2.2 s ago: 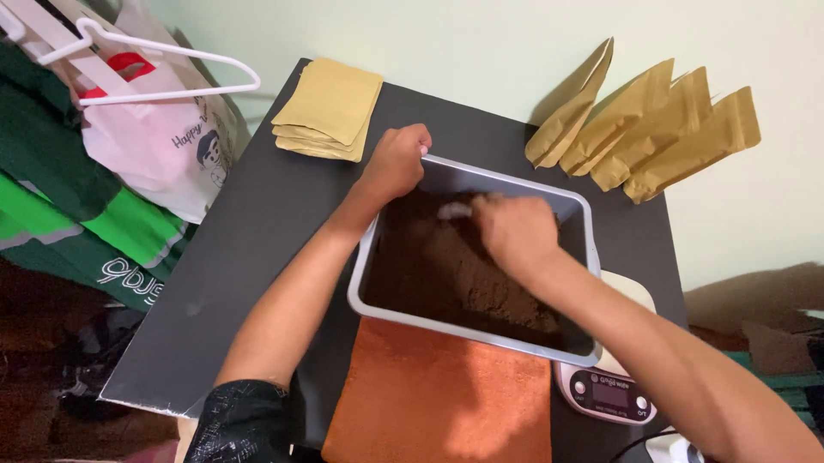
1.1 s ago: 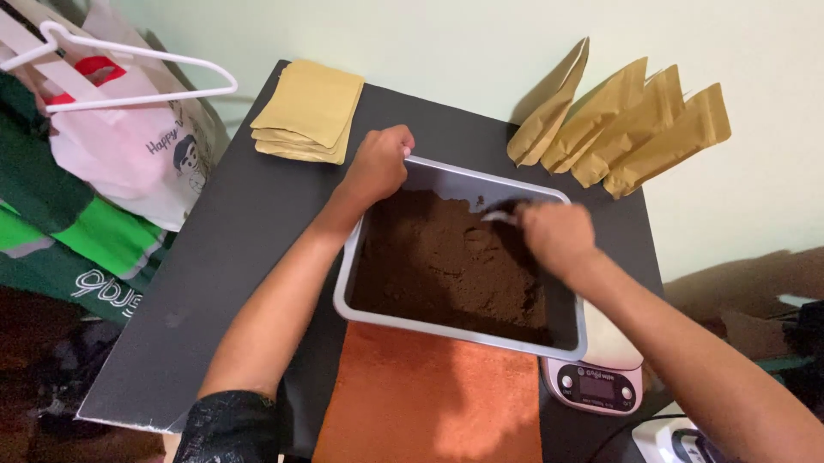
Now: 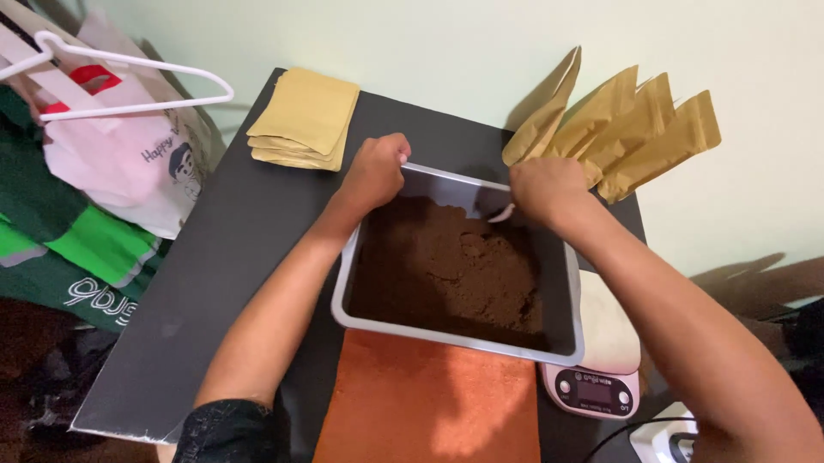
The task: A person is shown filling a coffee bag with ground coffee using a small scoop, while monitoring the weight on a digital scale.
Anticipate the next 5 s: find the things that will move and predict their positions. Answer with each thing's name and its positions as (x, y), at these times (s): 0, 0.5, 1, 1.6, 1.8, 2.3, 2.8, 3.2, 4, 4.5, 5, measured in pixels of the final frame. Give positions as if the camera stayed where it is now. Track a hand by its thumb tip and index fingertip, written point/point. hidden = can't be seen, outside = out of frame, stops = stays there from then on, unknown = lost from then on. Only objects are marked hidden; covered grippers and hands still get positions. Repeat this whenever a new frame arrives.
small white plastic spoon: (503, 213) (462, 214) (520, 215) (463, 205) (497, 213) (534, 218) (530, 222) (514, 229) (408, 193) (397, 216) (394, 217)
right hand: (521, 198)/(528, 199) (485, 202)/(495, 198) (542, 210)/(555, 205) (489, 196)/(503, 195) (512, 192)/(519, 199) (550, 202)/(562, 205) (547, 207)/(553, 214) (529, 227)/(537, 230) (426, 205)/(431, 206) (425, 221)/(425, 223) (419, 227)/(420, 229)

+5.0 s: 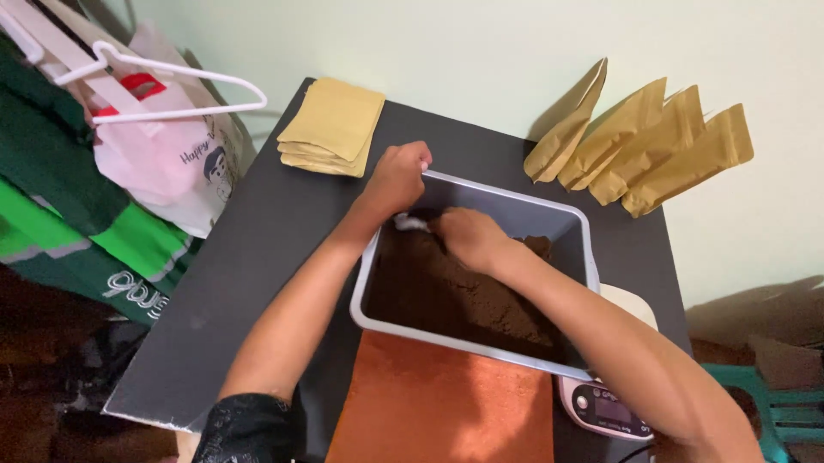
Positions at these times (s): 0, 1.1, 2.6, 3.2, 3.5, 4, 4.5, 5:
small white plastic spoon: (413, 223) (395, 255) (513, 302) (469, 323) (486, 295) (484, 283) (487, 273) (544, 296)
right hand: (438, 234)/(439, 236) (426, 260)/(426, 271) (547, 289)/(548, 299) (498, 300)/(497, 307) (507, 283)/(519, 291) (513, 267)/(523, 269) (522, 264)/(524, 265) (572, 277)/(579, 285)

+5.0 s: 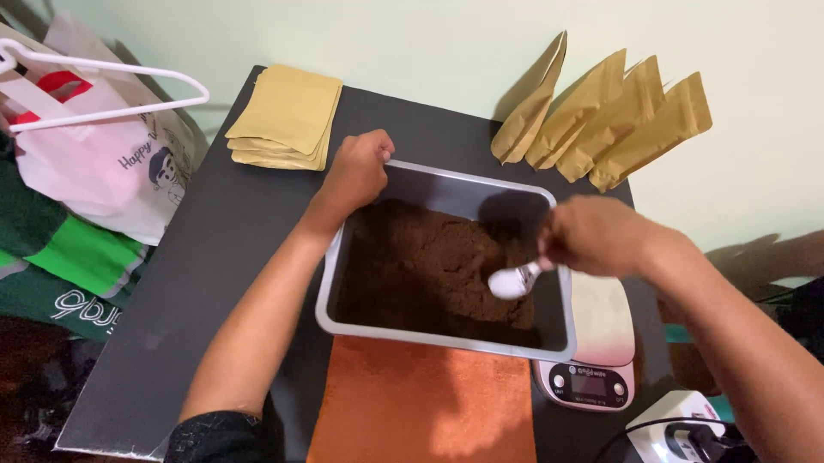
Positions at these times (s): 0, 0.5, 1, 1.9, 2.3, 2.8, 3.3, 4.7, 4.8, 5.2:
small white plastic spoon: (515, 280) (514, 294) (513, 264) (513, 234) (513, 250) (517, 295) (513, 323) (494, 241) (489, 230) (499, 225)
right hand: (541, 259)/(549, 266) (525, 252)/(526, 260) (522, 225)/(529, 233) (527, 228)/(530, 231) (535, 246)/(539, 249) (530, 291)/(540, 290) (529, 308)/(529, 313) (513, 227)/(525, 233) (508, 221)/(515, 225) (508, 205)/(510, 210)

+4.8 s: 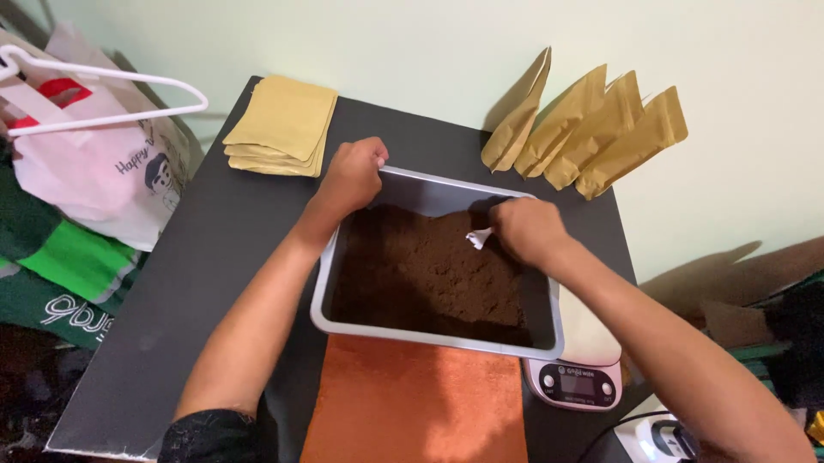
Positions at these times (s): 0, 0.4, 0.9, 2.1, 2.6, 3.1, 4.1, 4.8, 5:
small white plastic spoon: (480, 237) (490, 232) (385, 215) (444, 239) (400, 252) (418, 238) (392, 272) (444, 290) (418, 258)
right hand: (498, 227)/(505, 231) (497, 212)/(499, 217) (412, 199)/(418, 202) (476, 222)/(482, 231) (435, 235)/(440, 244) (431, 223)/(434, 232) (410, 246)/(415, 255) (462, 263)/(459, 264) (427, 251)/(429, 252)

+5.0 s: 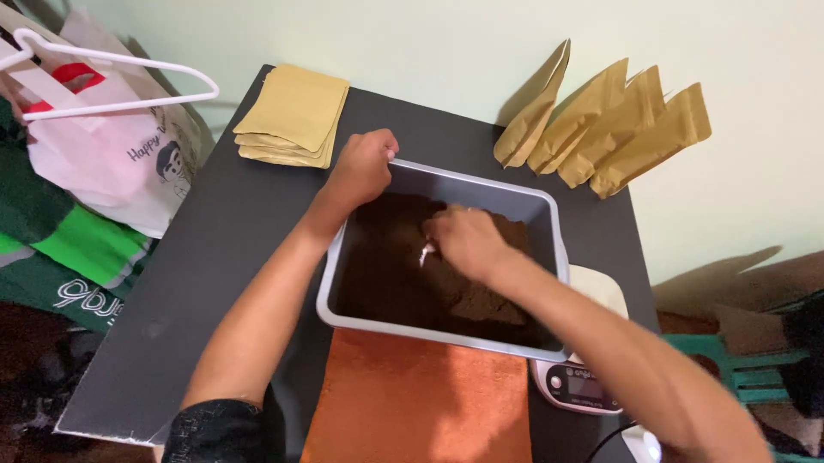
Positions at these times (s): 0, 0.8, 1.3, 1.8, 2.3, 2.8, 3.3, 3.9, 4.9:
small white plastic spoon: (426, 252) (445, 284) (480, 256) (509, 250) (484, 222) (427, 238) (431, 249) (404, 265) (433, 243)
left hand: (387, 155)/(392, 159) (387, 155)/(393, 159) (387, 153)/(392, 159) (387, 154)/(393, 159) (387, 151)/(392, 154) (388, 149)/(393, 151) (413, 171)/(401, 171) (399, 158)/(401, 158) (401, 163)/(404, 161)
right hand: (436, 245)/(437, 246) (458, 266)/(467, 264) (491, 247)/(497, 247) (539, 233)/(544, 238) (507, 208)/(510, 215) (438, 241)/(440, 237) (445, 241)/(444, 240) (427, 248)/(425, 249) (446, 220)/(451, 220)

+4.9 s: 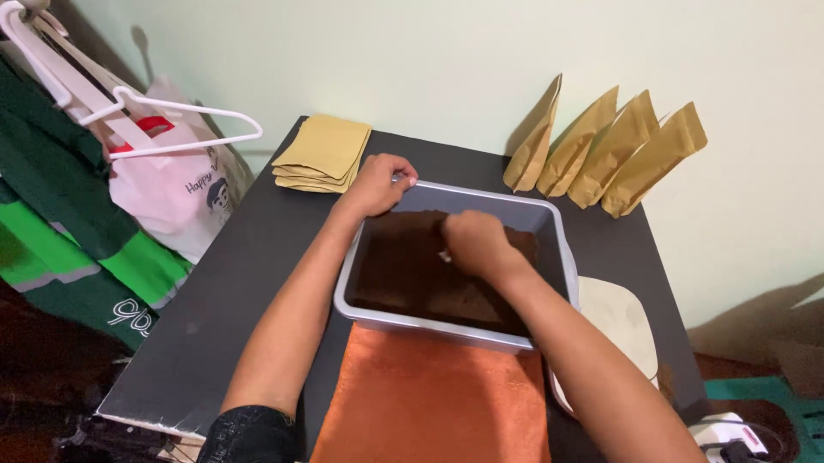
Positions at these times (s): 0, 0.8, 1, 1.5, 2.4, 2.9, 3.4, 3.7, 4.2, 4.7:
small white plastic spoon: (445, 256) (468, 272) (487, 273) (476, 304) (533, 285) (531, 315) (516, 312) (508, 270) (497, 280) (496, 286)
right hand: (456, 234)/(462, 233) (476, 269)/(482, 268) (504, 251)/(507, 259) (494, 282)/(503, 287) (545, 257)/(544, 268) (543, 277)/(544, 286) (529, 278)/(532, 285) (527, 253)/(530, 258) (505, 255)/(508, 262) (517, 259)/(524, 264)

